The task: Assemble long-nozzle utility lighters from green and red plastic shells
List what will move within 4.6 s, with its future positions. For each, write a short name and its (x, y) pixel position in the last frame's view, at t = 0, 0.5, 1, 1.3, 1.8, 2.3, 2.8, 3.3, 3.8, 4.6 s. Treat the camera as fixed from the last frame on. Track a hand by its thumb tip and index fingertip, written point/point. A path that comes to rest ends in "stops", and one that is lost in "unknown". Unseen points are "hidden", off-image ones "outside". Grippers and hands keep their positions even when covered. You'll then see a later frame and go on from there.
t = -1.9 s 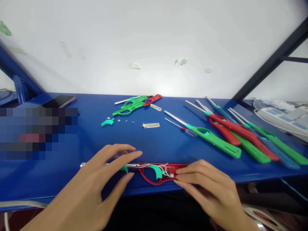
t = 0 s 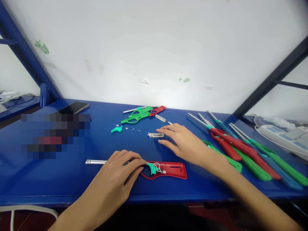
open red lighter body with metal nozzle and teal trigger: (151, 168) (161, 170) (166, 172) (167, 170) (165, 169) (159, 168) (158, 171) (158, 170) (159, 171) (159, 176)
clear plastic fuel tank: (156, 135) (177, 147) (182, 166) (188, 166) (187, 162) (184, 162) (172, 166) (173, 167) (172, 165) (170, 167)
left hand: (140, 164)/(149, 163) (152, 164)/(159, 170) (151, 163)/(160, 166) (153, 165)/(160, 166) (150, 165)/(157, 167) (153, 160)/(158, 164) (154, 161)/(160, 165) (154, 161)/(159, 164) (156, 163)/(162, 165) (155, 168)/(162, 169)
right hand: (161, 143)/(157, 135) (185, 152)/(173, 146) (186, 171)/(180, 167) (188, 169)/(185, 165) (189, 168)/(186, 161) (185, 166)/(183, 162) (177, 171)/(171, 166) (177, 171)/(170, 166) (183, 171)/(171, 161) (185, 171)/(171, 164)

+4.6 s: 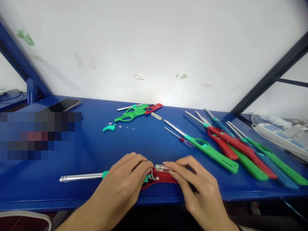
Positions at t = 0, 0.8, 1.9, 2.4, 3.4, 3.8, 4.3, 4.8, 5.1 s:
clear plastic fuel tank: (163, 168) (161, 168) (163, 169) (164, 169) (175, 160) (179, 160) (178, 161) (180, 155) (176, 159)
tiny white valve fitting: (120, 126) (120, 126) (120, 126) (120, 126) (120, 126) (128, 131) (140, 138) (159, 148) (167, 154)
left hand: (147, 169)/(154, 170) (146, 168)/(154, 169) (148, 168)/(154, 173) (148, 167)/(153, 171) (147, 164)/(152, 154) (118, 126)/(119, 122) (129, 129)/(128, 122) (158, 146)/(156, 156) (168, 147)/(164, 155)
right hand: (179, 171)/(165, 164) (180, 173)/(162, 164) (180, 173)/(162, 165) (177, 169)/(164, 165) (185, 161)/(177, 157) (187, 162)/(179, 154) (188, 162)/(177, 157) (189, 159)/(180, 151) (185, 162)/(178, 153)

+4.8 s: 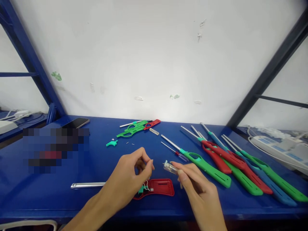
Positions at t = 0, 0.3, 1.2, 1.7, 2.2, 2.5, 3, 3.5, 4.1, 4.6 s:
clear plastic fuel tank: (171, 168) (167, 171) (171, 175) (163, 179) (162, 184) (162, 183) (171, 176) (172, 177) (161, 183) (160, 183)
tiny white valve fitting: (152, 161) (158, 166) (160, 171) (158, 176) (157, 180) (158, 180) (166, 173) (164, 171) hidden hidden
left hand: (151, 159)/(150, 168) (159, 160)/(157, 167) (161, 166)/(153, 168) (159, 170)/(150, 169) (158, 179)/(148, 178) (157, 179)/(145, 178) (152, 161)/(154, 165) (148, 175)/(149, 185) (147, 172)/(148, 176) (146, 178)/(152, 179)
right hand: (178, 171)/(171, 164) (175, 174)/(168, 166) (179, 179)/(172, 174) (176, 185)/(166, 176) (178, 188)/(163, 173) (178, 188)/(162, 173) (177, 182)/(168, 169) (173, 182)/(166, 171) (169, 187)/(160, 178) (168, 188)/(160, 178)

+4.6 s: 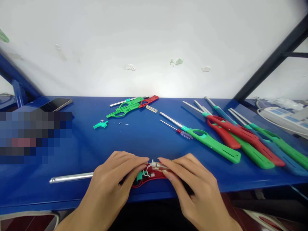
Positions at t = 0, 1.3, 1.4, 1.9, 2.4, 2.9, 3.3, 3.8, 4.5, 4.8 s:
open red lighter body with metal nozzle and teal trigger: (142, 175) (141, 177) (140, 177) (140, 178) (141, 179) stops
left hand: (141, 163)/(148, 163) (141, 162)/(147, 165) (141, 162)/(147, 165) (141, 163)/(147, 167) (138, 163)/(133, 179) (139, 164)/(122, 185) (140, 165)/(143, 172) (141, 168)/(150, 170) (142, 169)/(151, 172) (142, 168)/(151, 169)

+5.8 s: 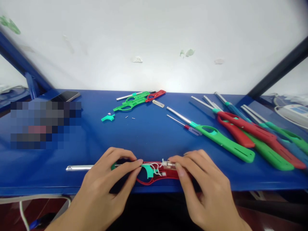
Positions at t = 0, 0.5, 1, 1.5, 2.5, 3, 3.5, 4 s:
open red lighter body with metal nozzle and teal trigger: (148, 171) (149, 170) (153, 173) (155, 175) (154, 174) (150, 172) (146, 172) (148, 162)
clear plastic fuel tank: (169, 165) (170, 166) (169, 165) (165, 167) (168, 165) (168, 165) (163, 165) (164, 158)
left hand: (136, 165)/(145, 165) (136, 169)/(145, 161) (146, 178)/(158, 168) (148, 179)/(160, 167) (147, 179)/(159, 167) (141, 179)/(151, 158) (116, 174)/(126, 169) (114, 160)/(133, 159)
right hand: (181, 168)/(171, 162) (185, 166)/(171, 161) (184, 166)/(168, 157) (186, 168)/(164, 164) (182, 166)/(163, 159) (180, 165)/(167, 161) (167, 177)/(161, 162) (171, 164)/(161, 154)

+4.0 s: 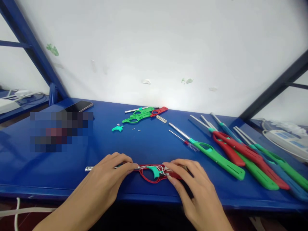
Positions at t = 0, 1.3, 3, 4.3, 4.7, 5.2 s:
red plastic cover shell: (159, 111) (159, 111) (155, 113) (177, 163) (167, 169) (165, 170)
left hand: (125, 167)/(140, 168) (129, 166)/(140, 163) (137, 174)/(137, 147) (128, 173)/(137, 153) (133, 175)/(139, 154) (132, 174)/(139, 158)
right hand: (174, 175)/(165, 164) (158, 116)/(157, 109) (153, 112)/(154, 107) (170, 175)/(170, 153) (159, 184)/(156, 161) (157, 185)/(155, 163)

